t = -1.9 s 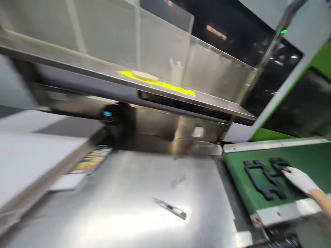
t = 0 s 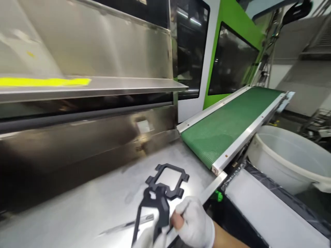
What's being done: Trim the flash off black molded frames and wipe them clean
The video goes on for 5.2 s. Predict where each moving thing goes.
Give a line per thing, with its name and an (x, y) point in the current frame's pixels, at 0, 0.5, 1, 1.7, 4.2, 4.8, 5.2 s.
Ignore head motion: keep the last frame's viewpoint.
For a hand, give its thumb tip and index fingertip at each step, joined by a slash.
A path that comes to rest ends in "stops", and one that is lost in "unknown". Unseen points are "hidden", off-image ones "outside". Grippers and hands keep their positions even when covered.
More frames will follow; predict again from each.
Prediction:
slim utility knife: (127, 225) (127, 225) (124, 235) outside outside outside outside
right hand: (166, 223)/(171, 236) (283, 156)/(286, 162) (133, 233)/(135, 229) outside outside outside outside

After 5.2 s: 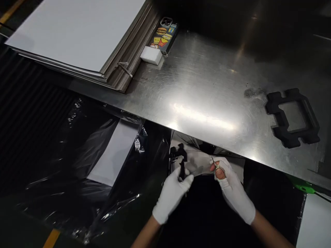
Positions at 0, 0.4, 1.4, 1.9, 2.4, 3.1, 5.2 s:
black molded frame: (178, 162) (186, 173) (186, 172) (195, 172) (195, 172) hidden (138, 173)
slim utility knife: (217, 167) (205, 189) (214, 181) (200, 187) (202, 185) (247, 168) (240, 117)
left hand: (195, 173)/(190, 176) (199, 187)/(194, 187) (200, 182)/(194, 186) (207, 196)/(202, 188) (207, 192)/(203, 189) unknown
right hand: (212, 169)/(207, 177) (204, 187)/(208, 199) (213, 182)/(215, 193) (200, 187)/(203, 197) (201, 187)/(202, 195) (250, 171)/(241, 174) (153, 71)/(152, 65)

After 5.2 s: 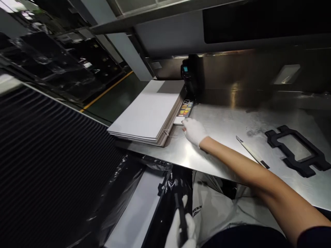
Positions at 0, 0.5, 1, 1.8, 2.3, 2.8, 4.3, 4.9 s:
black molded frame: (180, 215) (189, 214) (204, 211) (204, 215) (205, 214) (207, 208) hidden (206, 200)
white sponge block: (179, 121) (202, 161) (207, 205) (209, 194) (209, 193) (231, 167) (209, 214) (206, 228)
left hand: (189, 228)/(188, 198) (204, 239)/(200, 211) (208, 242)/(209, 225) outside/(210, 236) outside/(212, 233) (214, 242)/(204, 198) unknown
right hand: (186, 131)/(184, 127) (197, 170)/(190, 162) (208, 204)/(199, 193) (210, 206)/(202, 198) (210, 209)/(200, 201) (229, 171)/(229, 159) (210, 224)/(201, 214) (207, 226)/(197, 218)

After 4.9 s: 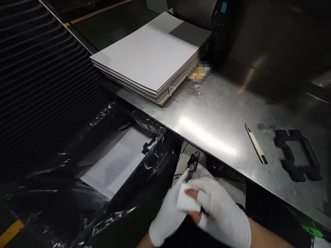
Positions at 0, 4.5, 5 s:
black molded frame: (297, 155) (201, 189) (203, 189)
slim utility knife: (256, 143) (205, 201) (207, 202)
white sponge block: (188, 198) (189, 91) (189, 91)
left hand: (190, 202)/(188, 172) (207, 211)/(201, 213) (207, 211)/(203, 213)
right hand: (191, 198)/(184, 188) (205, 202)/(204, 215) (206, 202)/(204, 216)

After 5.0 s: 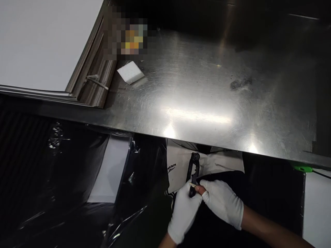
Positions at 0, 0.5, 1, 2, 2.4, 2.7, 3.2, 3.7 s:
black molded frame: (193, 174) (193, 173) (187, 174) (186, 178) (183, 174) (164, 160) (205, 118) (204, 117)
slim utility knife: (196, 187) (197, 184) (212, 188) (206, 189) (223, 179) (260, 144) (208, 133) (226, 113)
left hand: (200, 194)/(197, 196) (201, 192)/(198, 195) (200, 189)/(197, 190) (201, 188)/(195, 197) (187, 183)/(188, 204) (144, 155)/(168, 189) (203, 107)/(211, 132) (186, 100)/(210, 132)
right hand: (197, 185)/(200, 197) (199, 183)/(199, 193) (211, 188)/(216, 200) (205, 188)/(208, 198) (222, 183)/(222, 195) (258, 148)/(249, 151) (215, 135)/(211, 131) (232, 115)/(228, 118)

